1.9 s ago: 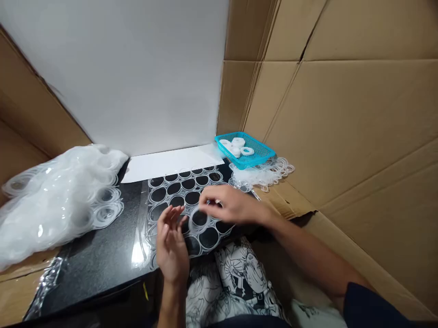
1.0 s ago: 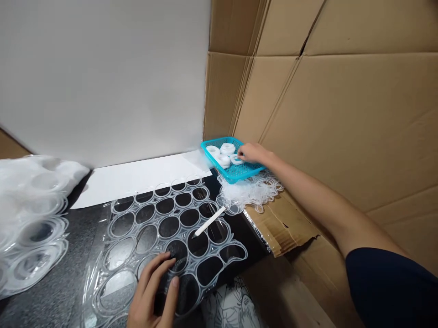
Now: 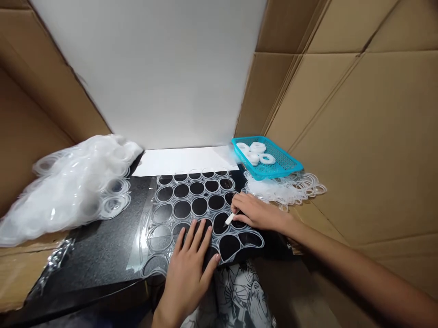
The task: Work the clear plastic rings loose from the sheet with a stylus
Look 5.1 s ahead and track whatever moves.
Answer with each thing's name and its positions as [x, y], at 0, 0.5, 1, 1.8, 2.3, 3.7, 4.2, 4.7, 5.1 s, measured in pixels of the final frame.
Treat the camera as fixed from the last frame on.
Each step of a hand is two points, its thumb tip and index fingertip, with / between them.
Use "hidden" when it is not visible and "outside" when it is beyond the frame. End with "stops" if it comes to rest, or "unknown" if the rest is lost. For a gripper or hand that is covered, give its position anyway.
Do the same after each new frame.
clear plastic sheet of rings: [197, 219] [197, 218] [192, 220] [194, 219] [194, 219] [194, 221] [189, 213] [193, 221] [193, 223]
white stylus: [231, 217] [223, 194] [215, 173] [229, 179] [226, 180] [226, 175] [264, 169] [222, 175] [227, 174]
left hand: [214, 254]/[214, 226] [198, 244]/[200, 226] [193, 238]/[190, 213] [231, 233]/[225, 209] [228, 225]/[220, 204] [166, 168]/[164, 170] unknown
right hand: [232, 218]/[235, 215] [235, 212]/[223, 205] [206, 187]/[207, 193] [215, 188]/[213, 191] [215, 191]/[216, 194] [220, 170]/[217, 171] [245, 163]/[245, 160] [220, 172]/[217, 173] [223, 173]/[219, 169]

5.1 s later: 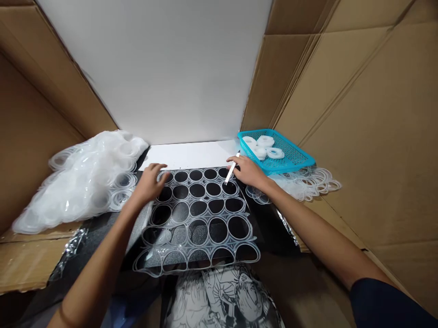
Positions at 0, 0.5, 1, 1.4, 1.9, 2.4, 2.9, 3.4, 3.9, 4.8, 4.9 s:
white stylus: [232, 169] [242, 195] [229, 180] [229, 180] [228, 190] [224, 195] [230, 182] [222, 181] [231, 174] [232, 182] [232, 181]
left hand: [173, 176]/[172, 171] [227, 237]/[225, 213] [229, 226]/[224, 204] stops
right hand: [228, 168]/[224, 163] [228, 195]/[217, 188] [218, 191]/[218, 193] [219, 191]/[220, 193] [218, 197]/[215, 198] [216, 198]/[211, 199] [218, 194]/[215, 195] [215, 194]/[214, 197] [218, 189]/[221, 188] [219, 193]/[216, 194] [218, 193]/[216, 194]

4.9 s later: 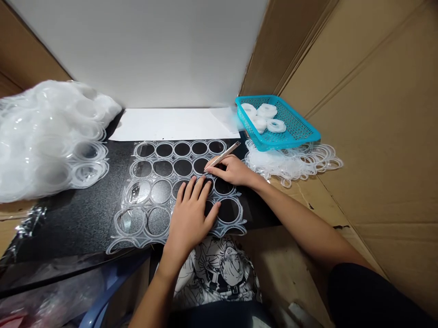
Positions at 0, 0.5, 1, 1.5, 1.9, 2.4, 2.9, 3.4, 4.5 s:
white stylus: [223, 156] [223, 156] [222, 156] [222, 156] [222, 155] [223, 156] [218, 167] [221, 169] [207, 148]
right hand: [207, 170]/[204, 171] [207, 169]/[205, 171] [207, 170]/[205, 172] [208, 170]/[206, 171] [208, 171]/[206, 172] [208, 170]/[206, 172] [207, 174]/[204, 177] [207, 175]/[203, 178] [196, 155]/[193, 160]

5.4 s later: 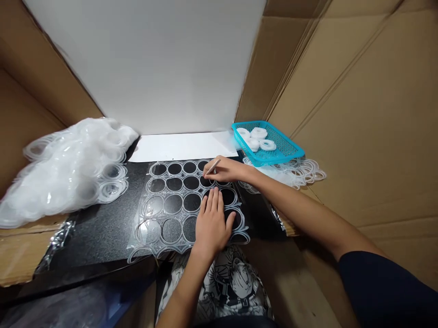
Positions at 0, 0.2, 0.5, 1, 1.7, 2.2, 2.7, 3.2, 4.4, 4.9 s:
white stylus: [212, 168] [229, 170] [228, 174] [226, 175] [240, 166] [241, 171] [240, 174] [232, 180] [242, 173] [241, 175]
left hand: [234, 210]/[221, 190] [234, 212]/[221, 192] [233, 212]/[221, 191] [232, 212]/[223, 193] [233, 212]/[226, 194] [233, 213]/[230, 195] [244, 213]/[238, 194] stops
right hand: [207, 177]/[205, 180] [214, 183]/[212, 184] [215, 185]/[213, 185] [215, 185]/[213, 186] [228, 178]/[226, 178] [229, 182]/[228, 183] [229, 183]/[226, 186] [225, 181]/[223, 185] [229, 184]/[230, 184] [229, 184]/[229, 186]

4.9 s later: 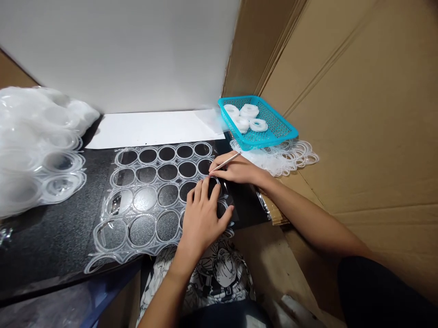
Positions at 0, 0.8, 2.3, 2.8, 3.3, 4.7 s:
clear plastic sheet of rings: [163, 196] [163, 196] [163, 196] [165, 196] [172, 196] [161, 201]
white stylus: [225, 162] [226, 179] [223, 143] [223, 144] [222, 143] [208, 145]
thin clear plastic ring: hidden hidden [204, 151] [204, 151] [202, 152] [192, 155]
left hand: [229, 205]/[220, 185] [230, 205]/[220, 184] [220, 183]/[212, 166] [205, 177]/[197, 160] [133, 145]/[124, 146] [214, 193]/[205, 174]
right hand: [211, 173]/[211, 175] [211, 176]/[210, 178] [208, 156]/[209, 156] [208, 157]/[210, 158] [206, 154]/[208, 157] [196, 158]/[197, 159]

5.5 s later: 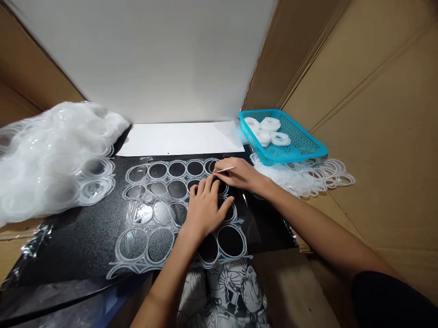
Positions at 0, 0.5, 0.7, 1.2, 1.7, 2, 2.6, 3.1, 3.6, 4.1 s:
white stylus: [224, 169] [223, 181] [228, 177] [229, 158] [231, 158] [231, 159] [229, 185] [222, 173] [214, 160] [212, 160]
thin clear plastic ring: [213, 167] [213, 167] [213, 167] [213, 167] [213, 167] [213, 167] [213, 168] [214, 133] hidden hidden
right hand: [215, 173]/[216, 176] [216, 176]/[216, 178] [216, 176]/[215, 179] [216, 172]/[217, 173] [216, 173]/[217, 173] [216, 173]/[217, 173] [217, 178]/[216, 179] [212, 124]/[209, 126] [199, 174]/[200, 174] [198, 174]/[199, 175]

